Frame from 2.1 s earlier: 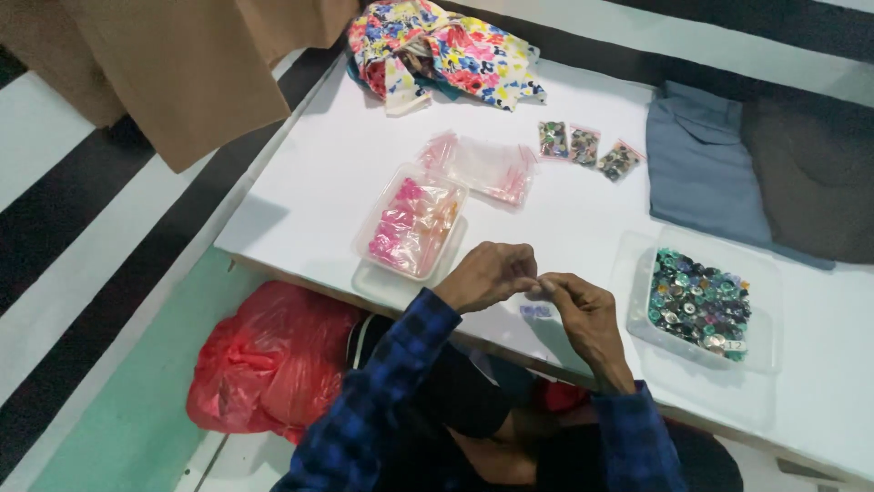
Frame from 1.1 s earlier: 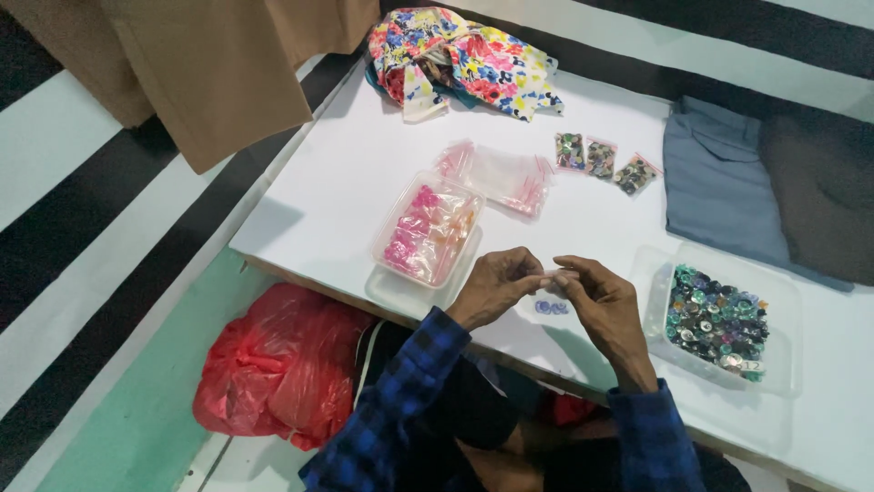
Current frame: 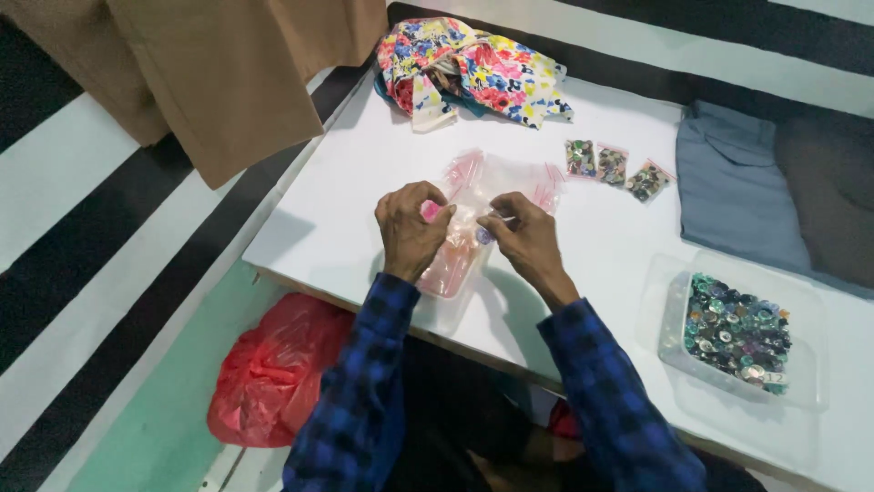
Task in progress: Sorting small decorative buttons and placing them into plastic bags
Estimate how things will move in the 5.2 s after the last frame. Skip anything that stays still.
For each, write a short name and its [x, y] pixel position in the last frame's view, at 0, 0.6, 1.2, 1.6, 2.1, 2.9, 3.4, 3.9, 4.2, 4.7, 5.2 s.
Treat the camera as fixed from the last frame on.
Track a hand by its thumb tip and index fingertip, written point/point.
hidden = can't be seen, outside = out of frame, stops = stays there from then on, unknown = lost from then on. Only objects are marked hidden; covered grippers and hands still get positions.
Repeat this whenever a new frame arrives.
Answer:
small clear zip bag of blue buttons: [474, 230] [464, 220] [460, 212] [457, 212] [465, 217] stops
left hand: [456, 210]/[443, 205] [436, 208]/[440, 201] [451, 207]/[446, 195] [442, 203]/[442, 193] [452, 195]/[441, 182] [717, 342]/[720, 315] [714, 326]/[725, 321] [723, 318]/[738, 319] [708, 292]/[732, 292] [695, 282]/[717, 282] [705, 285]/[712, 290]
right hand: [479, 219]/[491, 204] [462, 245]/[472, 221] [463, 246]/[468, 220] [463, 246]/[472, 218] [482, 247]/[500, 210] [773, 326]/[765, 327] [780, 343]/[752, 328] [788, 334]/[764, 321] [747, 312]/[740, 304] [747, 309]/[738, 295] [757, 299]/[753, 294]

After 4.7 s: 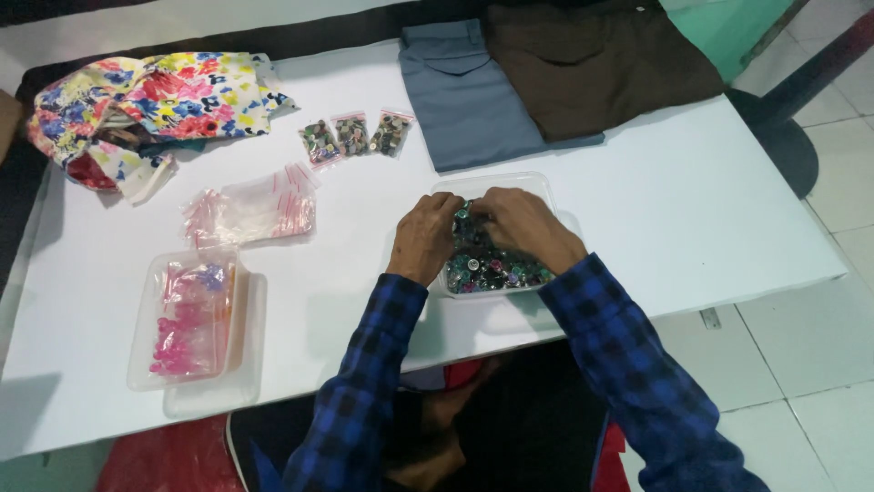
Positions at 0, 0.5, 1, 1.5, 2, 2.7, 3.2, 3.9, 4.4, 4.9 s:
left hand: [446, 219]/[461, 209] [455, 217]/[463, 217] [450, 232]/[450, 235] [468, 227]/[468, 226] [458, 221]/[461, 215] [454, 217]/[461, 204] [446, 211]/[455, 210] [458, 218]/[461, 222] [462, 221]/[476, 203] [469, 223]/[473, 217]
right hand: [487, 223]/[479, 213] [493, 209]/[493, 204] [492, 219]/[480, 211] [485, 215]/[480, 206] [487, 229]/[498, 215] [479, 249]/[480, 242] [470, 239]/[483, 241] [506, 230]/[505, 222] [521, 246]/[517, 239] [525, 223]/[520, 226]

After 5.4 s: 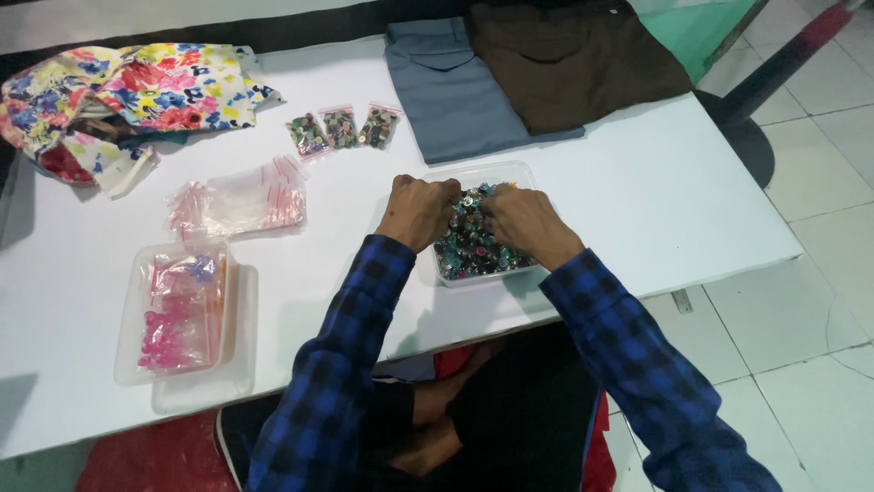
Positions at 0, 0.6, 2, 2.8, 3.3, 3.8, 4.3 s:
left hand: [447, 206]/[456, 197] [448, 217]/[456, 224] [465, 212]/[463, 196] [461, 214]/[466, 205] [467, 207]/[476, 194] [463, 207]/[473, 196] [476, 211]/[476, 197]
right hand: [498, 222]/[492, 216] [494, 214]/[489, 204] [481, 202]/[477, 193] [477, 213]/[473, 198] [485, 210]/[476, 198] [492, 215]/[479, 199] [469, 209]/[470, 197]

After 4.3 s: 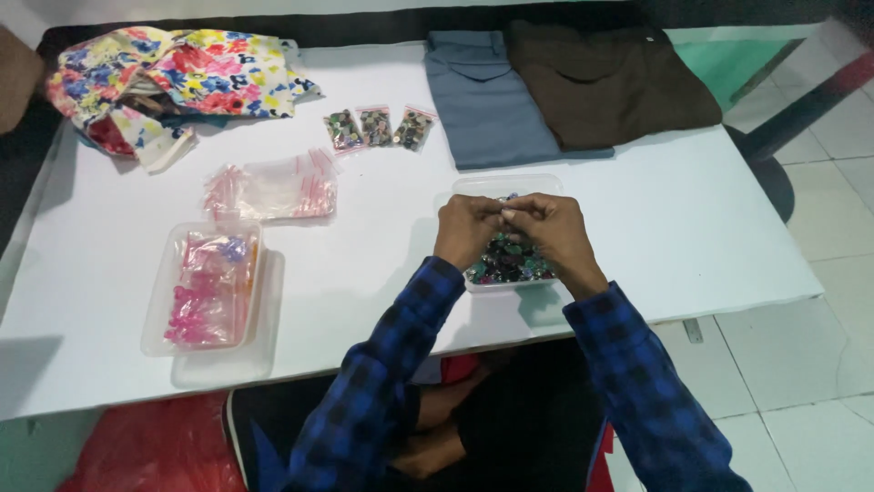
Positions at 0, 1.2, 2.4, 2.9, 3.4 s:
bunch of small translucent blue buttons: [504, 206] [376, 245] [375, 261] stops
left hand: [507, 218]/[509, 204] [370, 249]/[366, 239] [368, 277]/[361, 249] [450, 247]/[454, 238] [468, 225]/[486, 206]
right hand: [504, 215]/[505, 203] [381, 243]/[381, 235] [380, 269]/[382, 241] [491, 215]/[487, 209] [497, 231]/[491, 216]

